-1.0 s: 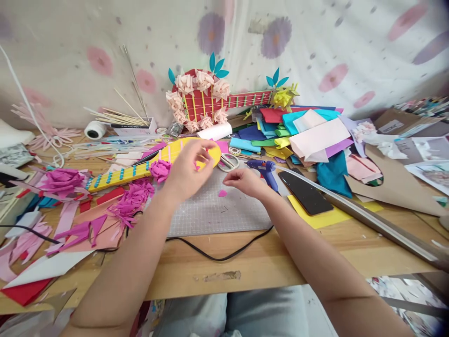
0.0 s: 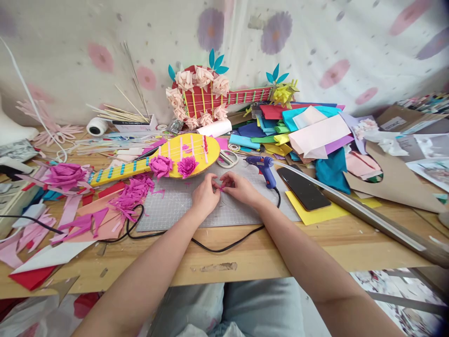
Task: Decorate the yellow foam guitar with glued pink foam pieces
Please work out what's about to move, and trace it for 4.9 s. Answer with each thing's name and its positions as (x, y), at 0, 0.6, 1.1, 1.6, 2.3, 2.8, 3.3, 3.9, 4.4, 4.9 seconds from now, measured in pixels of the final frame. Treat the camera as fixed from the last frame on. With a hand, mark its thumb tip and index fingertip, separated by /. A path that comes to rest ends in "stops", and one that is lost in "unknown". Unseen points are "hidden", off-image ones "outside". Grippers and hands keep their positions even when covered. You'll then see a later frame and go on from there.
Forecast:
blue hot glue gun: (264, 166) (264, 166) (264, 166) (264, 166) (250, 171) (249, 171) (248, 171) (262, 162) (263, 162) (266, 164)
small pink foam petal: (219, 186) (220, 184) (217, 179) (218, 180) (216, 181) (216, 182) (217, 182) (220, 184) (222, 183) (222, 177)
left hand: (217, 190)/(217, 178) (218, 185)/(218, 179) (217, 182)/(217, 175) (221, 180)/(213, 178) (217, 179)/(205, 174) (217, 179)/(206, 174) (218, 180)/(207, 174) (221, 183)/(211, 176) (223, 182)/(214, 174) (219, 181)/(216, 176)
right hand: (223, 189)/(221, 182) (225, 187)/(225, 179) (226, 186)/(225, 179) (262, 175)/(274, 177) (244, 178)/(252, 186) (241, 179)/(251, 186) (241, 179)/(251, 187) (252, 166)/(255, 174) (256, 169)/(265, 169) (233, 179)/(234, 177)

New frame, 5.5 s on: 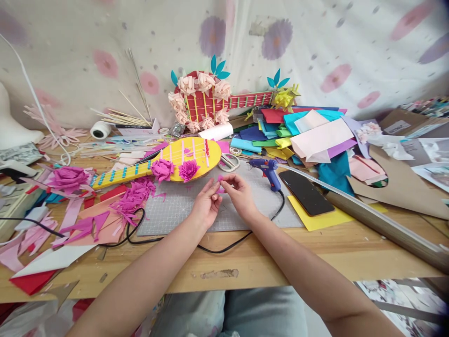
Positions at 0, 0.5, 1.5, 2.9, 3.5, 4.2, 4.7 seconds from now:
small pink foam petal: (220, 180) (225, 176) (196, 173) (196, 171) hidden hidden hidden
left hand: (219, 184)/(215, 177) (199, 177)/(191, 153) (189, 173)/(182, 151) (191, 175)/(190, 151) (170, 173)/(175, 159) (212, 193)/(220, 187) (222, 194)/(223, 190)
right hand: (221, 181)/(222, 180) (223, 179)/(228, 174) (197, 178)/(205, 167) (200, 170)/(205, 164) (230, 177)/(231, 177) (229, 190)/(229, 189) (226, 193)/(226, 189)

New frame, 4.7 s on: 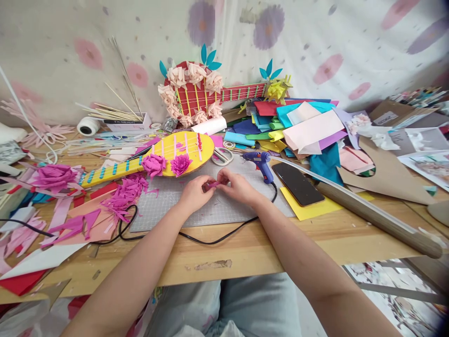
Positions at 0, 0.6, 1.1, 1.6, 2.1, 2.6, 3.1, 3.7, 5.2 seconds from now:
blue hot glue gun: (260, 161) (260, 161) (264, 154) (238, 170) (236, 173) (237, 172) (249, 163) (259, 160) (260, 162)
left hand: (215, 188)/(216, 184) (212, 181)/(209, 181) (209, 179)/(208, 181) (208, 179)/(206, 181) (208, 178)/(206, 180) (209, 178)/(207, 181) (213, 181)/(210, 183) (212, 184)/(211, 187) (213, 186)/(209, 177)
right hand: (219, 186)/(219, 183) (256, 180)/(263, 180) (252, 160)/(254, 164) (230, 179)/(235, 180) (229, 182)/(233, 182) (229, 181)/(237, 183) (241, 170)/(244, 172) (254, 169)/(265, 168) (216, 185)/(217, 177)

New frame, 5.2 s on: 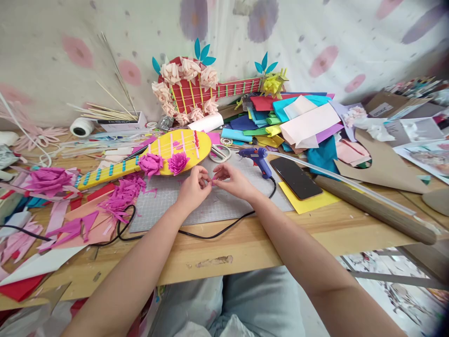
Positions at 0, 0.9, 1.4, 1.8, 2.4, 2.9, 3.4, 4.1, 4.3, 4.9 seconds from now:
small pink foam petal: (211, 182) (195, 162) (187, 165) (187, 165) (188, 165) (184, 166) hidden hidden hidden hidden
left hand: (212, 184)/(207, 175) (183, 159)/(165, 136) (181, 161)/(166, 143) (181, 162)/(168, 144) (181, 161)/(172, 148) (181, 161)/(172, 149) (181, 161)/(173, 150) (211, 182)/(208, 177) (210, 181)/(205, 178) (209, 185)/(209, 174)
right hand: (215, 182)/(215, 174) (197, 160)/(201, 157) (192, 163)/(197, 162) (191, 163)/(196, 162) (193, 164)/(193, 162) (191, 166)/(196, 162) (196, 163)/(196, 161) (218, 174)/(219, 177) (221, 172)/(222, 179) (214, 182)/(210, 180)

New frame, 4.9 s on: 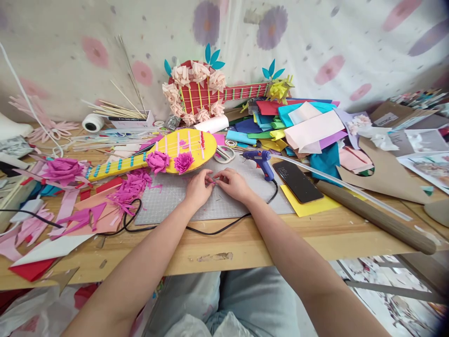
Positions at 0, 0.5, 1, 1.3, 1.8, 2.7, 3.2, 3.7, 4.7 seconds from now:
blue hot glue gun: (261, 160) (261, 160) (261, 160) (260, 157) (245, 166) (240, 170) (240, 170) (240, 170) (258, 157)
small pink foam petal: (213, 179) (212, 180) (208, 177) (208, 176) (211, 176) (210, 177) (211, 177) (211, 177) (210, 170)
left hand: (212, 184)/(213, 173) (213, 184)/(214, 173) (210, 179)/(212, 178) (212, 177)/(210, 176) (213, 177)/(208, 175) (213, 177)/(208, 177) (213, 178)/(209, 177) (214, 177)/(209, 177) (209, 173)/(209, 171)
right hand: (217, 181)/(214, 179) (218, 182)/(216, 182) (241, 178)/(244, 176) (254, 162)/(265, 162) (237, 173)/(241, 176) (232, 178)/(237, 180) (232, 177)/(238, 180) (232, 178)/(237, 180) (248, 162)/(257, 164)

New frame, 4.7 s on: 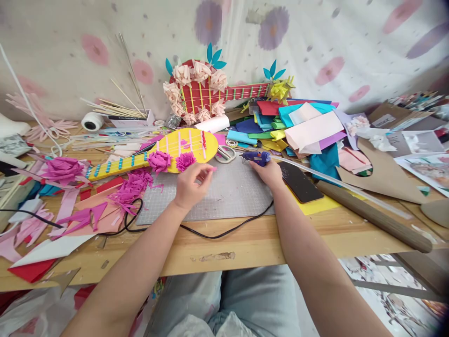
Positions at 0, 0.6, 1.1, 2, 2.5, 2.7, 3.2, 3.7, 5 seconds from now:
small pink foam petal: (213, 169) (142, 145) (151, 155) (177, 171) (181, 171) (182, 170) (182, 169) (182, 166) hidden
left hand: (212, 173)/(211, 170) (145, 148)/(133, 144) (154, 154)/(148, 149) (180, 173)/(170, 169) (182, 171)/(174, 169) (181, 172)/(175, 169) (182, 170)/(176, 168) (182, 163)/(185, 169) (191, 170)/(188, 157)
right hand: (249, 161)/(258, 164) (244, 175)/(254, 172) (178, 172)/(176, 148) (182, 163)/(189, 148) (184, 164)/(189, 150) (184, 164)/(189, 150) (184, 165)/(188, 151) (184, 165)/(188, 151) (204, 149)/(204, 147)

